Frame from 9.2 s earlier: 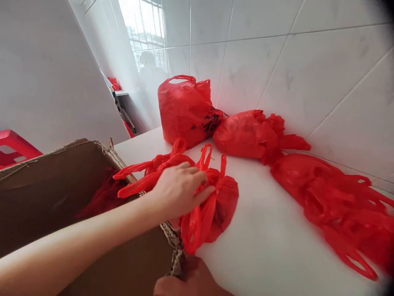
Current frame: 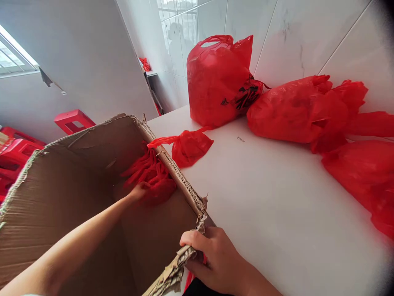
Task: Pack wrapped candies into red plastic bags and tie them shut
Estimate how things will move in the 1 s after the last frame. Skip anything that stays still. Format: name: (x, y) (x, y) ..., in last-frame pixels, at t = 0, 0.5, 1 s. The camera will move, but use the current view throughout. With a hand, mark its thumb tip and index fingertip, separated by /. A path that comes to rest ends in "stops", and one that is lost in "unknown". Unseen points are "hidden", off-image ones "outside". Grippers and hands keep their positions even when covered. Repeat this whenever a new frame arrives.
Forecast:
large cardboard box: (108, 210) (114, 200) (115, 201)
small tied red bag: (159, 190) (160, 182) (160, 182)

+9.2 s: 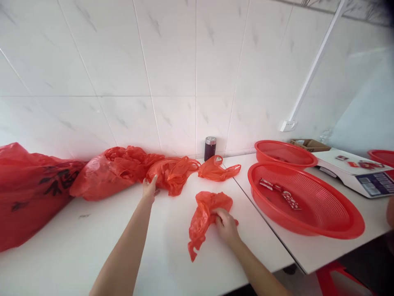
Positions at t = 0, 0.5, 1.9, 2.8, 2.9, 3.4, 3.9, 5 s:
thin red plastic bag: (206, 215) (207, 212) (206, 213) (205, 213) (205, 213) (205, 213) (205, 199) (199, 220)
bunch of empty red plastic bags: (169, 173) hidden (172, 140) (172, 156) stops
crumpled empty red plastic bag: hidden hidden (191, 177) (209, 171) (209, 171) (203, 160) (208, 162) (208, 162)
right hand: (221, 214)/(211, 212) (219, 213)/(211, 212) (216, 213)/(211, 216) (215, 214)/(210, 218) (215, 214)/(209, 217) (216, 214)/(209, 216) (218, 201)/(210, 198) (223, 222)/(206, 214)

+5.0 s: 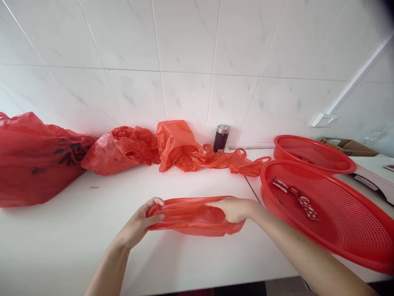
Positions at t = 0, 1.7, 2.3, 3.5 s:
thin red plastic bag: (196, 216) (197, 227) (199, 218) (195, 219)
large red plastic colander: (326, 214) (276, 206) (279, 206) (279, 206)
handful of red wrapped candies: (298, 198) (280, 210) (268, 185) (203, 221)
small red wrapped candy: hidden hidden (288, 217) (257, 188)
left hand: (164, 213)/(164, 209) (170, 217)/(175, 212) (174, 212)/(174, 199) (170, 223)/(159, 204)
right hand: (223, 223)/(205, 211) (275, 216)/(262, 196) (262, 184)/(260, 180) (260, 195)/(257, 189)

